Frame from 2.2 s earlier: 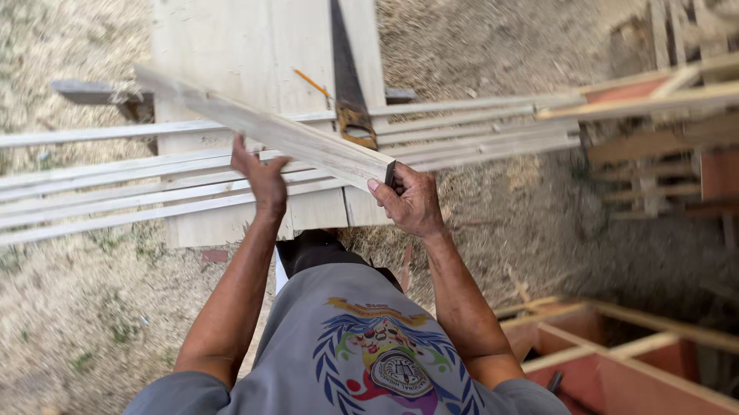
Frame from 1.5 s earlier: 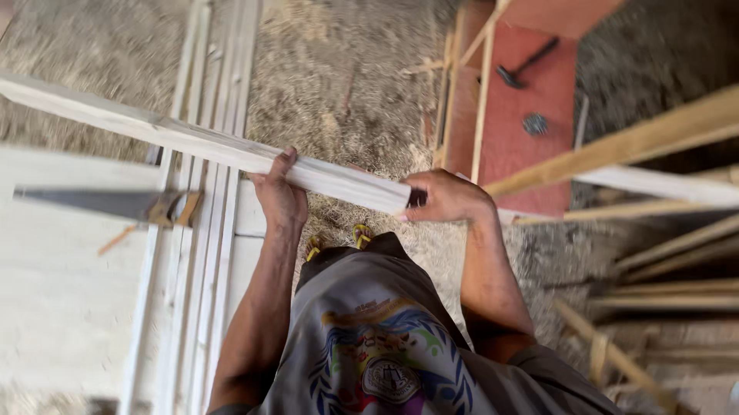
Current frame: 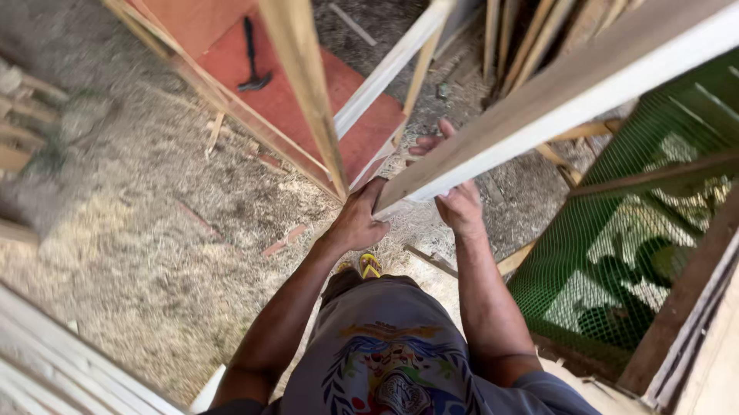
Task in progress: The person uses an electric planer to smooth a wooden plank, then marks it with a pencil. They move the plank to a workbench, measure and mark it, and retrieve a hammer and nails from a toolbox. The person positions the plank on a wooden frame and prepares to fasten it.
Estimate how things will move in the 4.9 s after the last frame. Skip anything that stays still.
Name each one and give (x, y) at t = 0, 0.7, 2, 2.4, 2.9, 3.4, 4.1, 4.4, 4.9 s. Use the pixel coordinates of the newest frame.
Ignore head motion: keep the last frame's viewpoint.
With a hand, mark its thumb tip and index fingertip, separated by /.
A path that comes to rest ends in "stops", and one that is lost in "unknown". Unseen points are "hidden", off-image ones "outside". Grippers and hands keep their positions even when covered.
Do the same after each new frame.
pale wooden plank: (485, 144) (477, 82) outside outside outside outside outside outside outside
left hand: (385, 219)/(386, 180) (445, 151)/(442, 135) outside outside outside outside outside outside outside
right hand: (438, 195)/(439, 129) (502, 62)/(483, 40) outside outside outside outside outside outside outside

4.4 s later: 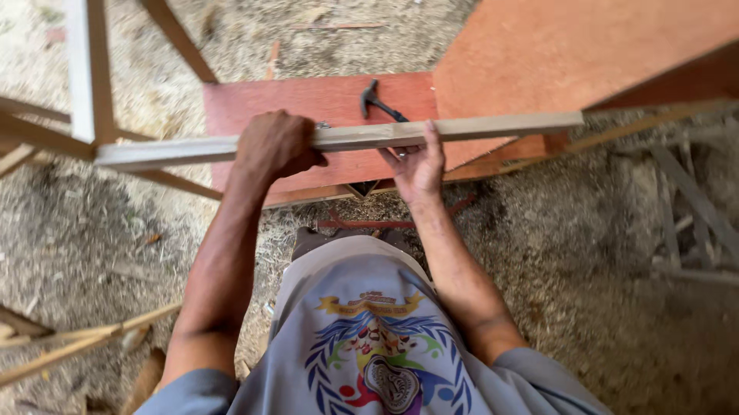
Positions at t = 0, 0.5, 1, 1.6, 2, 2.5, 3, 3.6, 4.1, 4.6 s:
pale wooden plank: (346, 138) (344, 139) (350, 143) (478, 186) (560, 178) (579, 80) (580, 57) (594, 67) (593, 46) (565, 43)
left hand: (326, 162)/(302, 148) (330, 165)/(301, 148) (330, 170)/(303, 154) (483, 215)/(473, 202) (620, 173)/(604, 188) (632, 115)/(633, 128) (634, 111)/(625, 127) (645, 136)/(621, 128) (649, 150)/(626, 133) (699, 166)/(699, 149)
right hand: (432, 125)/(408, 127) (428, 127)/(406, 126) (426, 133)/(403, 132) (556, 191)/(552, 179) (584, 221)/(620, 208) (636, 181)/(648, 155) (642, 131)/(650, 105) (649, 145)/(657, 114) (641, 129)/(632, 109) (677, 149)/(662, 144)

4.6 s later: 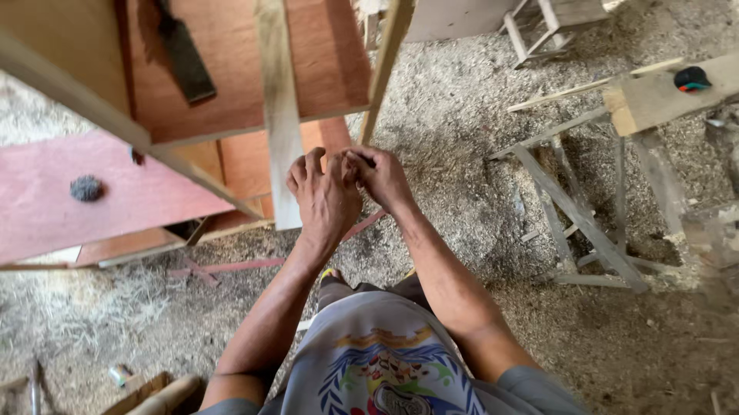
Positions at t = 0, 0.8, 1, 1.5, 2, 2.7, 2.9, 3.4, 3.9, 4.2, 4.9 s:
left hand: (350, 177)/(341, 158) (645, 263)/(656, 252) (658, 302)/(669, 293) (647, 365)/(664, 371) (677, 242)/(682, 232) (508, 18)/(499, 3) outside outside outside outside outside
right hand: (352, 159)/(344, 155) (649, 249)/(641, 243) (668, 294)/(662, 290) (662, 371)/(655, 370) (691, 237)/(682, 232) (518, 4)/(508, 7) outside outside outside outside outside

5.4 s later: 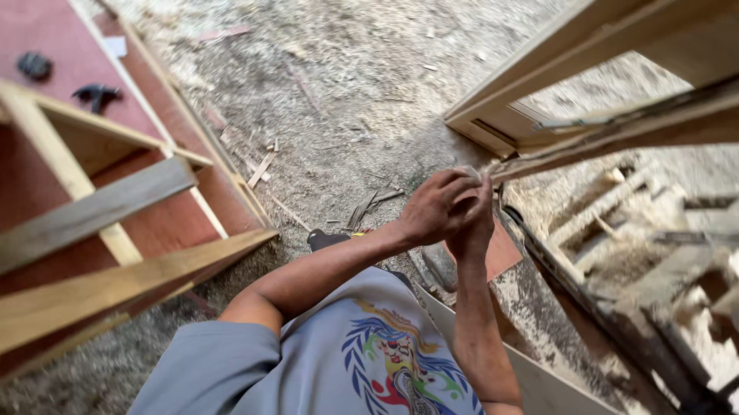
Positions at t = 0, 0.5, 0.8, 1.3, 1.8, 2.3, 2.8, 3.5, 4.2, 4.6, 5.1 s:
black-handled claw hammer: (97, 99) (97, 99) (97, 99) (97, 99) (97, 99) (97, 99) (79, 125) (157, 68) (206, 73) (201, 72) (218, 55)
three-compartment wooden nail box: hidden hidden hidden hidden hidden hidden hidden hidden hidden (182, 132) (179, 97)
left hand: (474, 209)/(475, 184) (401, 162)/(400, 146) (370, 101)/(367, 87) (243, 25)/(235, 15) (158, 27)/(151, 27) (128, 67)/(117, 69) (105, 100)/(79, 101) (139, 62)/(141, 66) (175, 121)/(172, 133) (173, 127)/(200, 131) (214, 99)/(217, 97)
right hand: (445, 204)/(487, 178) (403, 165)/(428, 129) (377, 109)/(391, 75) (246, 48)/(245, 32) (174, 46)/(165, 43) (127, 46)/(116, 44) (114, 83)/(114, 86) (150, 60)/(144, 61) (188, 77)/(186, 76) (181, 78)/(180, 78) (193, 60)/(196, 62)

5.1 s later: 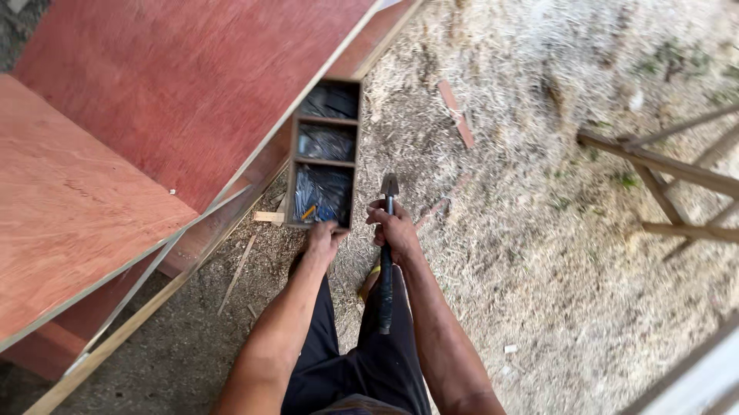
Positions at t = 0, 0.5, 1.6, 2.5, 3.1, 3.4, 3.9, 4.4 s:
black-handled claw hammer: (387, 251) outside outside outside outside outside outside outside
three-compartment wooden nail box: (324, 156) (526, 285) outside outside outside outside outside outside
left hand: (335, 213)/(340, 214) (438, 335)/(438, 328) outside outside outside outside outside outside
right hand: (370, 208)/(371, 204) (543, 361)/(546, 357) outside outside outside outside outside outside

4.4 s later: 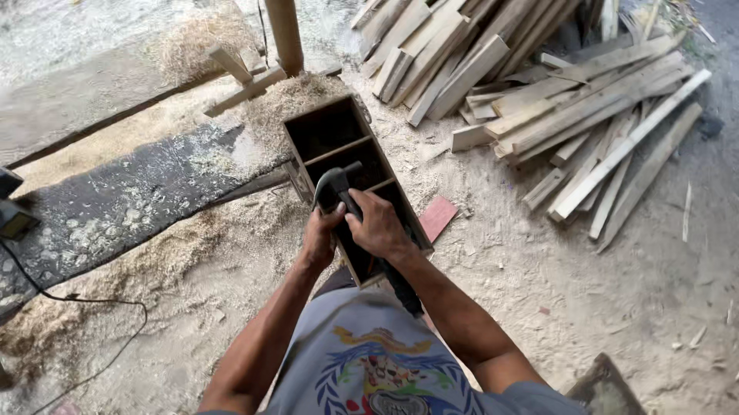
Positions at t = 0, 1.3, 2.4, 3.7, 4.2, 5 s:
black-handled claw hammer: (366, 231) (314, 215) outside outside outside hidden
three-compartment wooden nail box: (357, 188) (260, 229) outside outside outside outside
left hand: (342, 205)/(344, 195) (282, 245)/(275, 244) outside outside outside outside
right hand: (349, 217)/(353, 190) (309, 229)/(267, 223) outside outside outside unknown

